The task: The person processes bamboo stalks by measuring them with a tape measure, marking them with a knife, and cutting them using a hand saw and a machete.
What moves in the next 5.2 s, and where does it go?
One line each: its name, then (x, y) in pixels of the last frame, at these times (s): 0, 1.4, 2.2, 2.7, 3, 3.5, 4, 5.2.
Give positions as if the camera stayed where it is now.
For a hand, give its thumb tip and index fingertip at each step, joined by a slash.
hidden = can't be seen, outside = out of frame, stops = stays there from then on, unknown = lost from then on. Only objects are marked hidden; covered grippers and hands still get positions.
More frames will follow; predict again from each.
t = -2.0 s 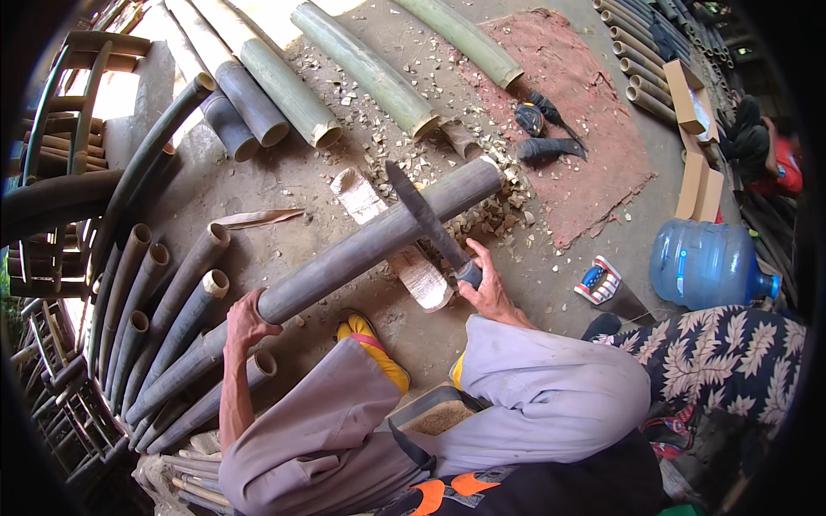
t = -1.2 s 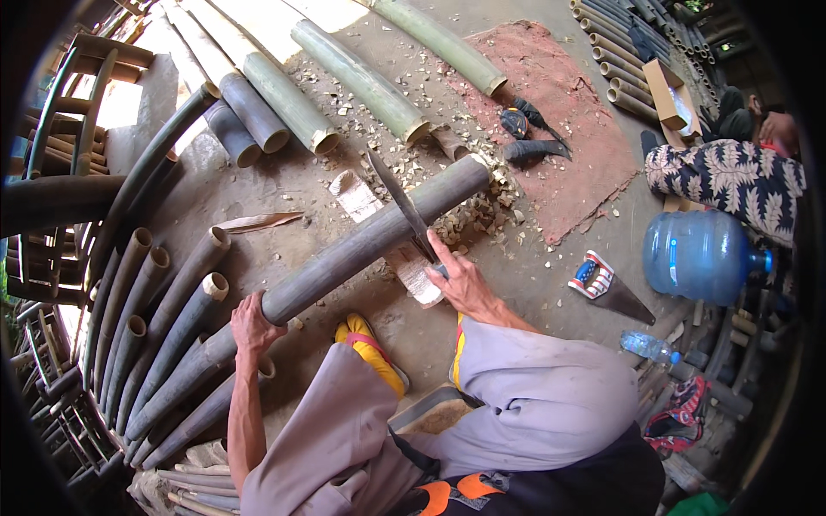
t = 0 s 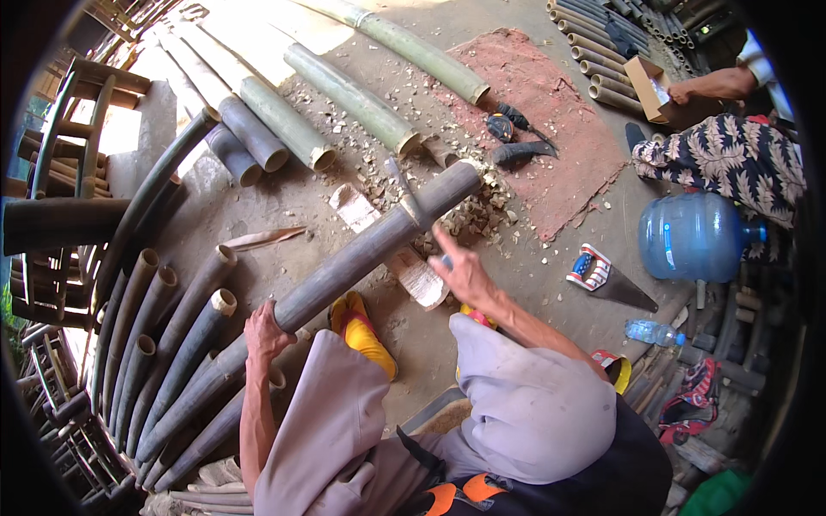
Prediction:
machete: (418, 213) (398, 238) (404, 228) (427, 206) (410, 220) (440, 196) (448, 188) (527, 213)
left hand: (290, 338)/(274, 306) (290, 325)/(272, 299) (293, 331)/(274, 301) (297, 334)/(282, 305) (298, 333)/(279, 301) (299, 337)/(280, 305) (295, 329)/(275, 297) (259, 362)/(242, 332)
right hand: (432, 273)/(437, 230) (425, 296)/(424, 256) (427, 285)/(426, 244) (432, 266)/(440, 225) (432, 279)/(431, 240) (439, 262)/(453, 220) (444, 250)/(456, 215) (501, 274)/(527, 245)

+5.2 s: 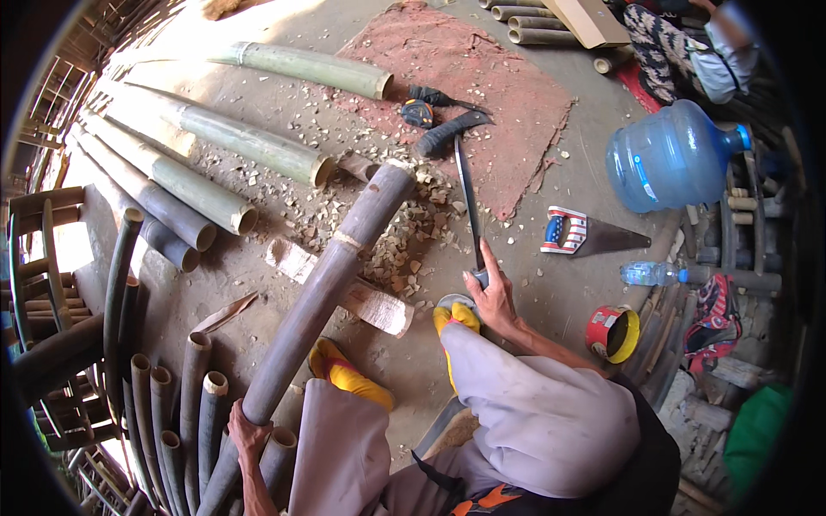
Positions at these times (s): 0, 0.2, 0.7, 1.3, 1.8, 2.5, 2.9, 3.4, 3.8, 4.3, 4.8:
long dark bamboo pole: (294, 338) (294, 333) (299, 338) (300, 354) (302, 362) (300, 360) (305, 359) (312, 363) (313, 357) (308, 354) (362, 275)
machete: (470, 213) (512, 204) (502, 213) (502, 213) (502, 213) (502, 213) (502, 213) (502, 213) (502, 213) (502, 213) (509, 213)
curved knife with black wrapped handle: (452, 130) (452, 130) (452, 130) (468, 110) (406, 69) stops
chisel with black handle: (440, 99) (440, 99) (440, 99) (440, 99) (440, 99) (453, 97) (447, 72) (438, 58) stops
green bamboo section: (284, 61) (284, 61) (284, 61) (284, 61) (284, 61) (284, 61) (284, 61) (284, 61) (272, 86) (228, 90) (228, 90)
left hand: (269, 428)/(244, 405) (270, 427)/(244, 405) (271, 433)/(242, 410) (273, 437)/(245, 414) (276, 438)/(245, 414) (275, 438)/(242, 413) (277, 437)/(244, 413) (278, 440)/(247, 416) (278, 440)/(247, 415) (271, 440)/(245, 416) (344, 341)/(318, 306)
right hand: (468, 277)/(487, 238) (492, 251)/(515, 220) (464, 204)/(475, 178) (446, 134)/(442, 121) (407, 78)/(400, 70) (449, 108)/(446, 89) (445, 68)/(439, 67) (389, 82)/(388, 57) (354, 128)/(339, 87) (444, 153)/(443, 130) (502, 256)/(519, 226)

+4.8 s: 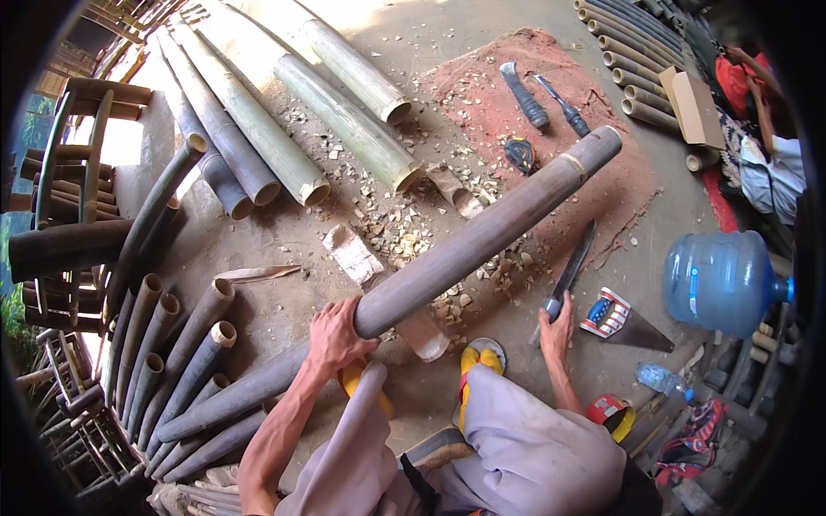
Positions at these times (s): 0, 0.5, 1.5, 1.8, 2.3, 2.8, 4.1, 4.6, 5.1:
long dark bamboo pole: (413, 286) (394, 271) (435, 245) (447, 232) (451, 229) (446, 221) (426, 255) (408, 243) (405, 263)
machete: (568, 277) (574, 277) (562, 291) (562, 291) (562, 291) (562, 291) (562, 291) (552, 273) (576, 276)
chisel with black handle: (565, 108) (565, 108) (565, 108) (562, 91) (549, 87) (491, 92) (492, 102) stops
short brown wooden block: (454, 191) (454, 191) (454, 191) (454, 191) (454, 191) (454, 191) (477, 247) stops
left hand: (372, 342)/(359, 299) (304, 365)/(284, 329) (288, 375)/(269, 339) (280, 382)/(260, 342) (284, 389)/(260, 350) (300, 376)/(278, 333) (363, 328)/(352, 293) (346, 330)/(328, 288) (312, 350)/(292, 319)
right hand: (545, 314)/(571, 292) (545, 318)/(572, 292) (581, 184)/(591, 168) (567, 123)/(575, 113) (555, 123)/(559, 115) (481, 117)/(499, 115) (470, 273)/(489, 254) (530, 322)/(553, 302) (543, 327)/(573, 307)

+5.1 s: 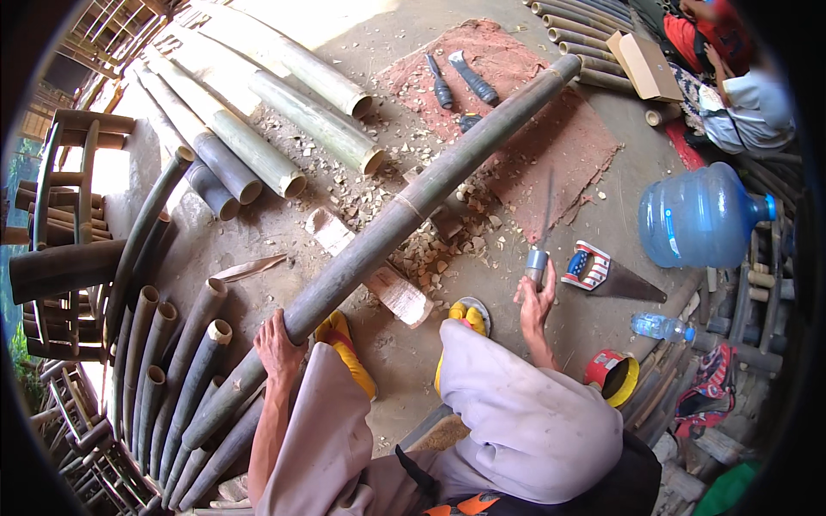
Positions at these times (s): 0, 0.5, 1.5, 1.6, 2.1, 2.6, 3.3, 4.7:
machete: (542, 232) (379, 241) (390, 242) (439, 188) (418, 209) (385, 243) (452, 188) (421, 205)
right hand: (518, 282)/(544, 258) (414, 285)/(424, 267) (430, 265)/(445, 254) (430, 248)/(445, 238) (431, 253)/(446, 245) (423, 271)/(439, 259) (430, 247)/(448, 239) (433, 242)/(438, 242)

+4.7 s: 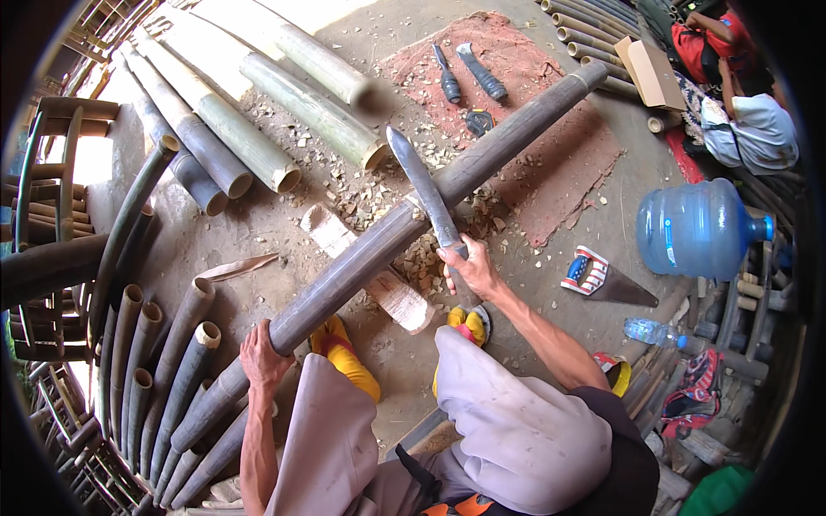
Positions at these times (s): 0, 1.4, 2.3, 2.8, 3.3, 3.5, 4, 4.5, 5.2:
machete: (432, 204) (369, 273) (391, 249) (408, 226) (419, 211) (444, 203) (389, 241) (456, 187) (409, 225)
right hand: (447, 245)/(450, 244) (437, 296)/(411, 267) (450, 285)/(442, 241) (427, 296)/(424, 252) (437, 277)/(440, 232) (455, 256)/(463, 213) (435, 284)/(435, 242) (451, 244)/(468, 205) (444, 261)/(448, 221)

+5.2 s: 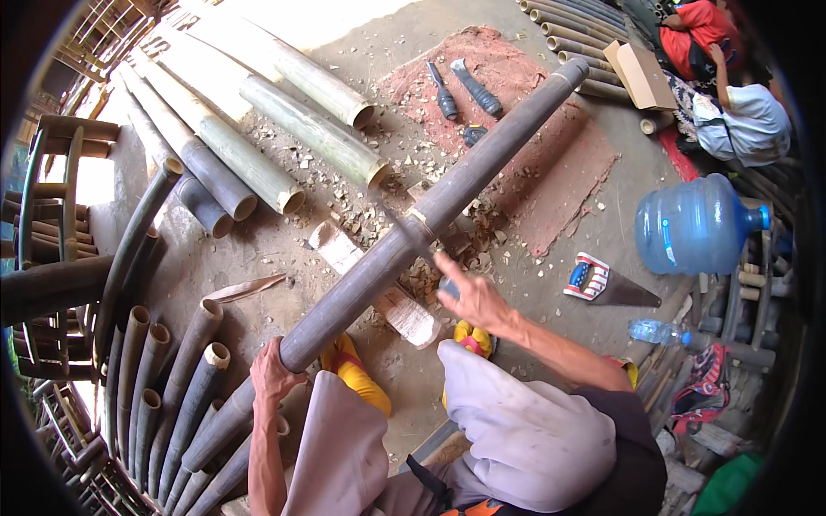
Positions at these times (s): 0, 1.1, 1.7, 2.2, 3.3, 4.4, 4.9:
long dark bamboo pole: (385, 261) (389, 258) (387, 258) (389, 262) (414, 242) (403, 250) (415, 235)
machete: (413, 243) (452, 196) (455, 199) (437, 217) (557, 217) (564, 217) (435, 256)
left hand: (303, 376)/(283, 343) (302, 371)/(284, 340) (305, 372)/(286, 340) (307, 377)/(290, 343) (271, 416)/(249, 387) (281, 395)/(258, 367) (299, 381)/(279, 349)
right hand: (448, 276)/(451, 237) (449, 267)/(458, 227) (453, 269)/(461, 229) (465, 272)/(471, 235) (489, 145)/(485, 154) (552, 244)/(566, 216) (461, 283)/(460, 283)

